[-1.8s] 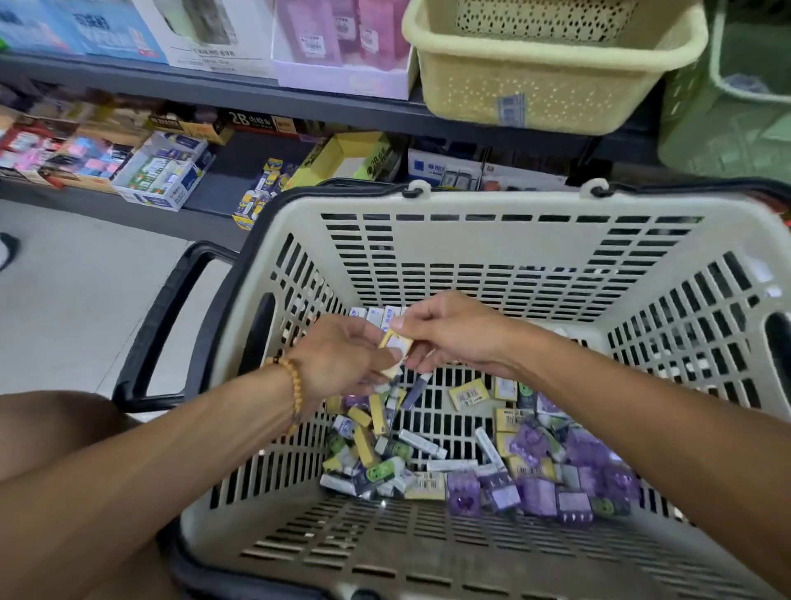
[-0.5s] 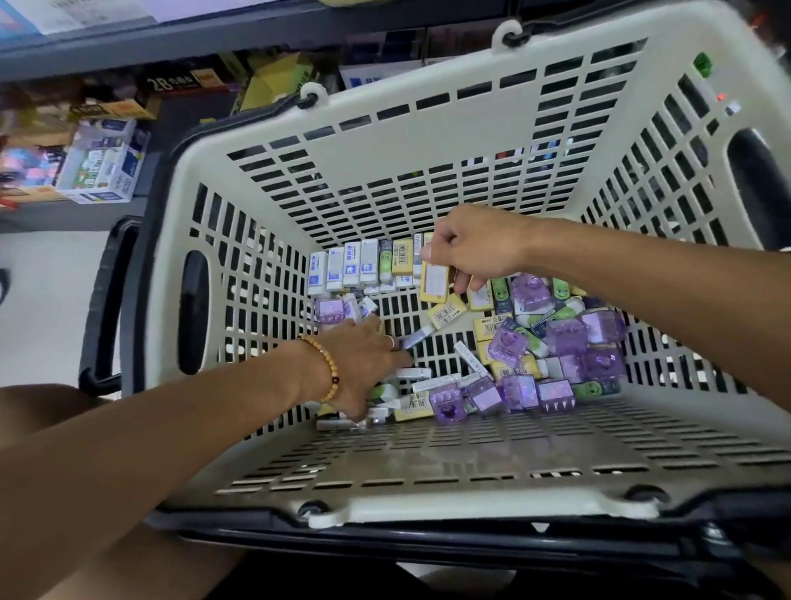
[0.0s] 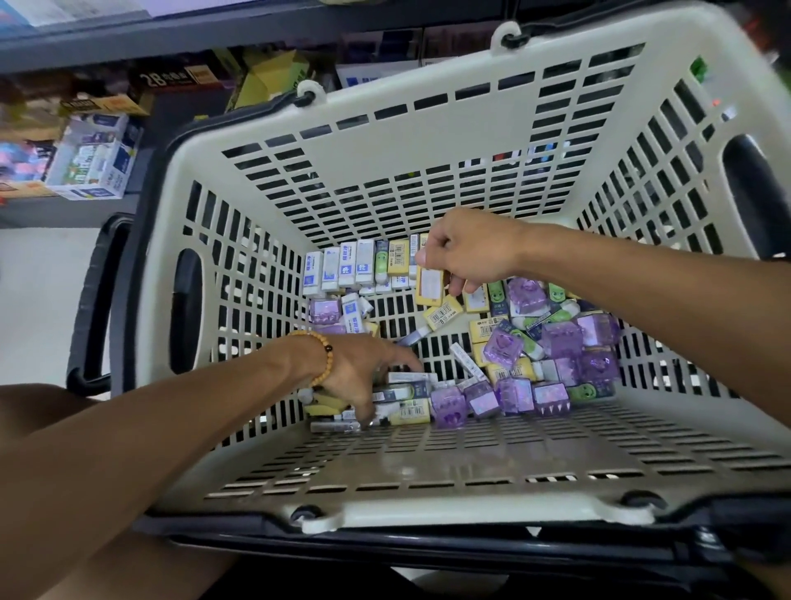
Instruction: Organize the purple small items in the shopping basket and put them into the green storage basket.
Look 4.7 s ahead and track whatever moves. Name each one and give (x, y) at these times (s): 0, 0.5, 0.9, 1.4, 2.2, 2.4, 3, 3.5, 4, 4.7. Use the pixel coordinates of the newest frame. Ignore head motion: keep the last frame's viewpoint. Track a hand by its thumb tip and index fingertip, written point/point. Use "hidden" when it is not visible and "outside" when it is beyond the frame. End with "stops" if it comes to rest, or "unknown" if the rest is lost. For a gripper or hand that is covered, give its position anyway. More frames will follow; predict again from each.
yellow eraser: (429, 286) (432, 289) (433, 291) (420, 266) (411, 248) stops
green and navy eraser: hidden hidden hidden (377, 309) (370, 250) (435, 250) (431, 240) (427, 231) stops
white and blue eraser: hidden hidden hidden hidden hidden (372, 250) (398, 212) (447, 246) (446, 240) (443, 231)
white and blue eraser: hidden hidden hidden hidden (351, 301) (358, 297) (386, 265) (390, 254) (395, 222) (463, 245)
green and navy eraser: hidden hidden hidden (352, 296) (341, 241) (341, 236) (371, 204) (358, 197) (344, 184) (384, 213)
left hand: (366, 419)/(427, 367) (411, 423)/(442, 362) (419, 412)/(449, 367) (375, 338)/(368, 293) (372, 279)/(360, 232) (372, 272)/(362, 247) (409, 236)/(401, 215) (391, 219)/(386, 205) (386, 192)/(381, 186) (406, 218)/(411, 220)
right hand: (411, 252)/(426, 270) (414, 255)/(436, 268) (415, 257)/(435, 269) (417, 233)/(437, 261) (377, 234)/(373, 237) (454, 231)/(446, 249) (399, 213)/(404, 230) (459, 241)/(458, 244) (384, 201)/(388, 237) (481, 236)/(473, 243)

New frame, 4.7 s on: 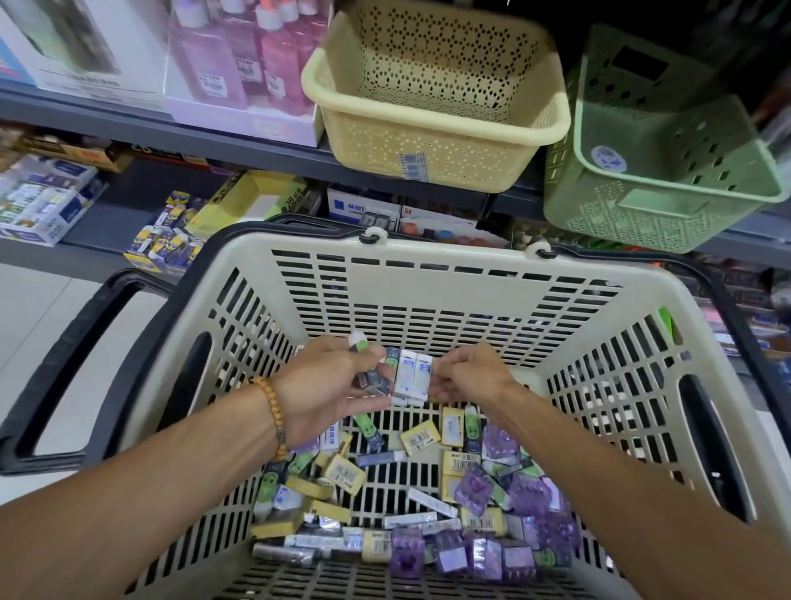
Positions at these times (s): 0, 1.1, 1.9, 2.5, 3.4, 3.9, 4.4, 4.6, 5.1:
green and navy eraser: (361, 346) (437, 375) hidden hidden hidden hidden hidden hidden hidden
green and navy eraser: hidden (384, 390) (427, 407) (423, 407) stops
left hand: (382, 357)/(384, 356) (378, 373)/(366, 368) (325, 526)/(359, 453) (285, 545)/(348, 462) (265, 549)/(335, 496) unknown
right hand: (439, 373)/(432, 379) (458, 362)/(449, 362) (419, 378)/(423, 396) (414, 376)/(422, 394) stops

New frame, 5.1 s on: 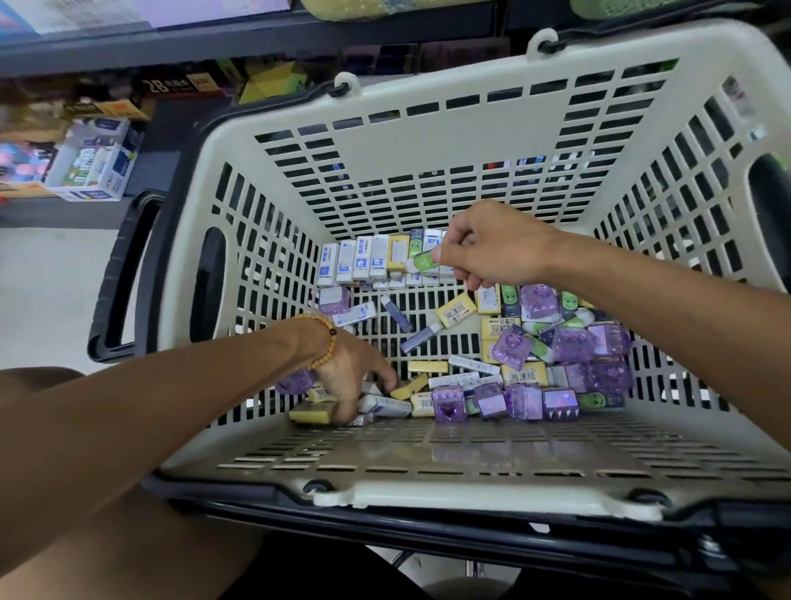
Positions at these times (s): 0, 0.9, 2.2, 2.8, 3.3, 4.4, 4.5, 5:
green and navy eraser: (425, 261) (418, 258) (288, 242) (288, 242) (288, 242) hidden hidden hidden
white and blue eraser: hidden hidden (316, 251) (334, 254) (308, 240) hidden hidden hidden
green and navy eraser: hidden hidden hidden hidden (317, 274) (327, 242) stops
yellow eraser: hidden (324, 398) (262, 319) (256, 304) (256, 282) (273, 252) (286, 248) (317, 226)
yellow eraser: hidden hidden (269, 358) (267, 347) (269, 329) (306, 297) (316, 291) (349, 285)
left hand: (340, 422)/(392, 390) (365, 414)/(398, 396) (292, 271)/(283, 262) (294, 259)/(283, 247) (297, 248)/(281, 233) (305, 227)/(291, 218) (307, 226)/(297, 222) (321, 228)/(334, 252)
right hand: (430, 247)/(444, 264) (426, 246)/(440, 264) (325, 236)/(331, 261) (353, 247)/(356, 256) (335, 282)/(320, 272) (299, 271)/(318, 280) (312, 266)/(327, 264) (356, 239)/(350, 247)

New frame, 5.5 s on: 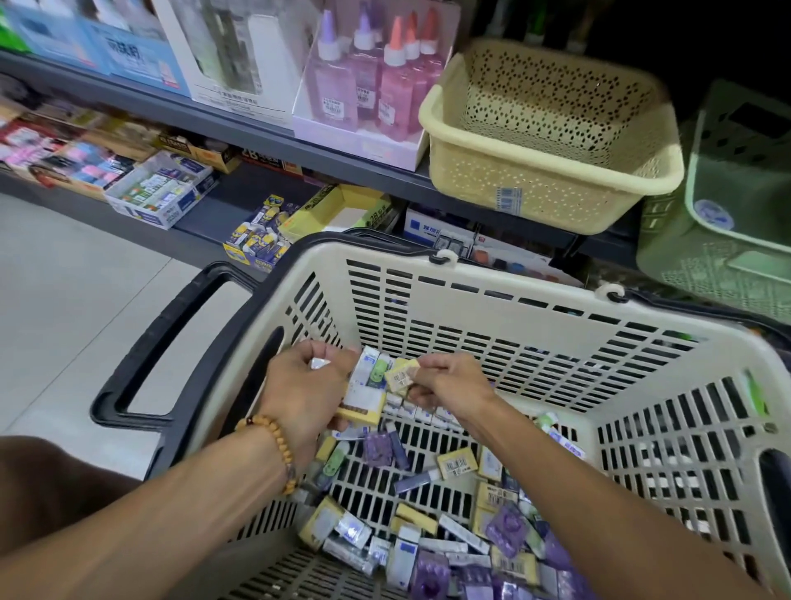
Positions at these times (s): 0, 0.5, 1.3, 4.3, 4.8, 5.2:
yellow eraser: (362, 402) (370, 382) (436, 383) stops
white and blue eraser: (320, 364) (325, 359) (392, 363) hidden (451, 393) (451, 393)
white and blue eraser: hidden hidden (390, 421) (476, 436) (501, 403) (520, 392)
left hand: (357, 348)/(350, 357) (359, 346)/(352, 354) (387, 374)/(401, 371) unknown
right hand: (410, 377)/(415, 366) (435, 378)/(427, 366) (446, 389)/(441, 390) (468, 411)/(478, 427) (504, 378)/(502, 401) (525, 375)/(526, 391)

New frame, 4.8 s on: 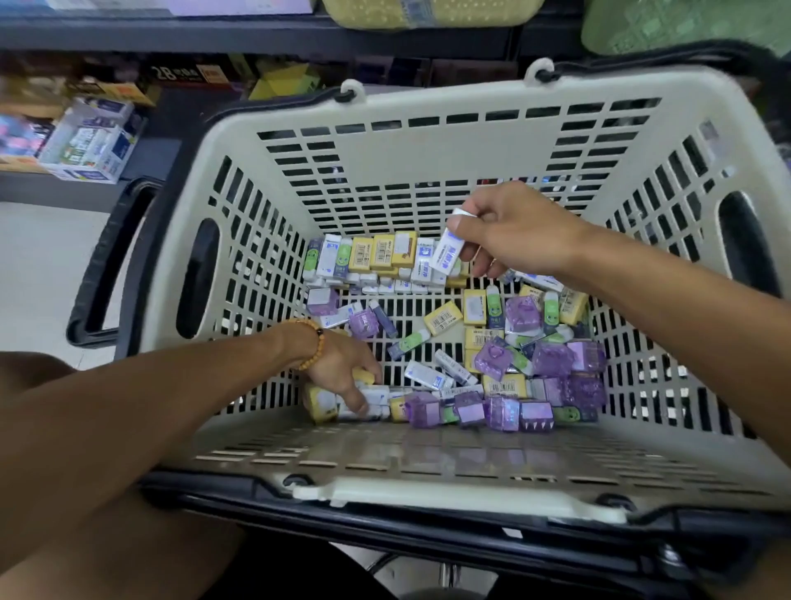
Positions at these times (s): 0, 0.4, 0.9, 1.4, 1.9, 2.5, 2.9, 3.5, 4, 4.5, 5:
white and blue eraser: (451, 242) (479, 233) (438, 253) hidden hidden hidden hidden hidden hidden hidden hidden
white and blue eraser: hidden hidden (378, 296) (377, 247) (303, 251) stops
white and blue eraser: hidden hidden hidden (335, 276) (297, 271) (299, 251) (321, 246) stops
yellow eraser: (320, 402) (333, 404) (325, 343) (318, 330) (303, 330) (302, 310) (299, 296) (344, 244) (336, 246) stops
white and blue eraser: hidden hidden hidden hidden hidden hidden (283, 250) (286, 251) (305, 251) (369, 243) (342, 245)
yellow eraser: hidden hidden hidden hidden hidden hidden hidden hidden hidden (305, 256) (322, 247)
yellow eraser: (362, 376) (367, 372) (337, 291) (304, 277) (271, 280) (271, 257) (259, 245) (254, 225) (259, 228) (265, 230) (272, 232)
left hand: (369, 409)/(380, 376) (362, 405)/(377, 372) (360, 341)/(371, 298) (345, 309)/(340, 278) (320, 294)/(300, 271) (328, 277)/(312, 257) (308, 254)/(285, 239) (286, 219)/(274, 213) (295, 223)/(280, 222) (279, 216)/(287, 220) (311, 227)/(306, 223)
right hand: (450, 216)/(452, 239) (480, 214)/(486, 230) (454, 250)/(447, 253) (381, 242)/(376, 254) (314, 232)/(313, 246) (302, 262)/(299, 253) (337, 254)/(329, 258) (349, 242)/(348, 252) (338, 226)/(337, 241) (376, 247)/(380, 241) (340, 210)/(335, 234)

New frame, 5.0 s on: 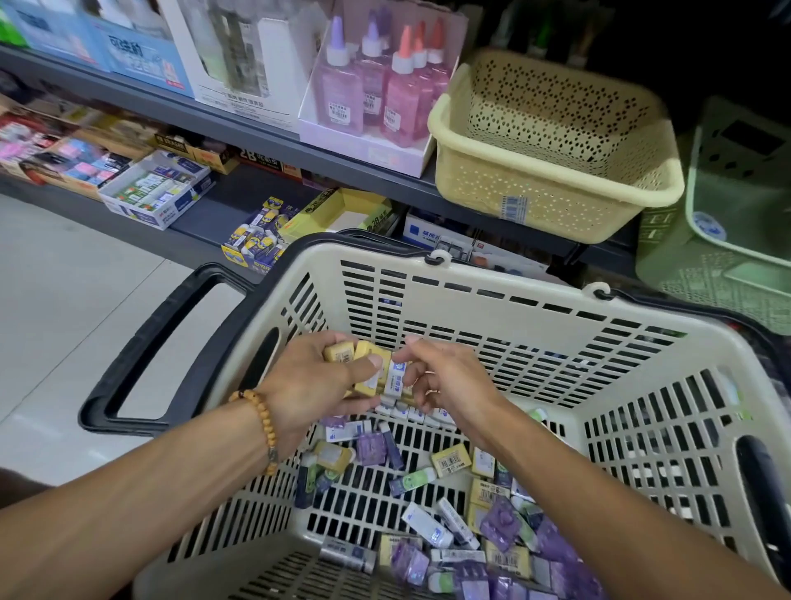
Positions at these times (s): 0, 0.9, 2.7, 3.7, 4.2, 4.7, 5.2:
yellow eraser: (370, 369) hidden (412, 377) stops
yellow eraser: (341, 354) (370, 391) (458, 418) (444, 401) (418, 362) (432, 380) (436, 383)
bunch of assorted erasers: hidden hidden (328, 508) (362, 495) (323, 423) (354, 400) (382, 399)
white and blue eraser: hidden hidden hidden hidden (342, 420) (375, 397) (461, 398)
left hand: (382, 361)/(373, 353) (384, 405)/(377, 381) (302, 515)/(317, 514) (373, 524)/(365, 508) (349, 400)/(339, 395) (380, 389)/(370, 385) (412, 394)/(407, 392)
right hand: (403, 344)/(391, 363) (379, 386)/(374, 400) (467, 404)/(473, 428) (452, 392)/(453, 413) (429, 355)/(424, 376) (447, 378)/(446, 392) (463, 384)/(458, 385)

